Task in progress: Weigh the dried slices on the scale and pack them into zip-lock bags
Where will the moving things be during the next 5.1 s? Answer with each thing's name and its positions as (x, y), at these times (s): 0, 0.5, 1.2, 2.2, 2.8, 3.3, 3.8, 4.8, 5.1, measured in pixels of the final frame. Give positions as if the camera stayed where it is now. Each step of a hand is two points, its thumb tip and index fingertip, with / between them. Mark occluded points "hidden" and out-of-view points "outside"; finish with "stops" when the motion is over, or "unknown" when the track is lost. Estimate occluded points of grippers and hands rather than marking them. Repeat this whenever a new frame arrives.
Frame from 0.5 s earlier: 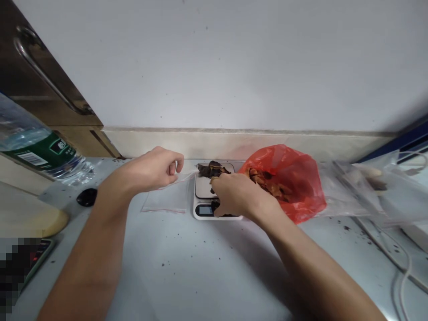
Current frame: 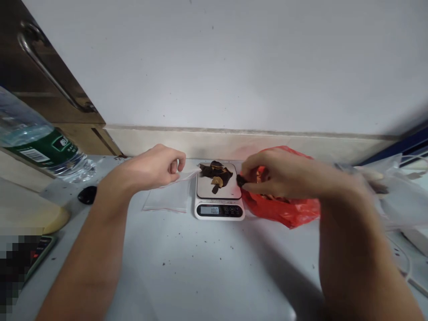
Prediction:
clear zip-lock bag: (188, 174) (193, 170) (193, 169) (192, 184) (192, 186) (193, 185) (190, 178) (184, 163) (185, 168)
dark dried slice: (241, 180) (217, 165) stops
left hand: (170, 180)/(171, 177) (191, 171)/(181, 177) (178, 174)/(174, 176) (168, 195)/(173, 192) (166, 196)/(172, 193) (166, 197)/(173, 194) (171, 192)/(169, 190) (198, 183)/(188, 154) (197, 188)/(188, 166)
right hand: (251, 186)/(259, 192) (221, 169)/(209, 167) (265, 174)/(269, 179) (228, 173)/(222, 173) (220, 196)/(213, 203) (220, 197)/(220, 201) (267, 176)/(267, 174) (214, 165)/(219, 156) (213, 185)/(214, 168)

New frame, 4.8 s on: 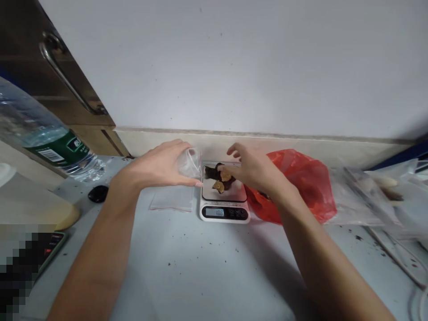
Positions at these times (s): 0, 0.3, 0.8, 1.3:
clear zip-lock bag: (190, 164) (191, 170) (201, 178) (204, 166)
small tan dried slice: (219, 186) (219, 186) (227, 179) hidden
left hand: (204, 185)/(193, 156) (203, 189)/(193, 167) (212, 200)/(206, 173) (222, 187)/(211, 165)
right hand: (219, 167)/(224, 158) (218, 187)/(219, 170) (233, 183)/(229, 178) (212, 169)/(211, 151)

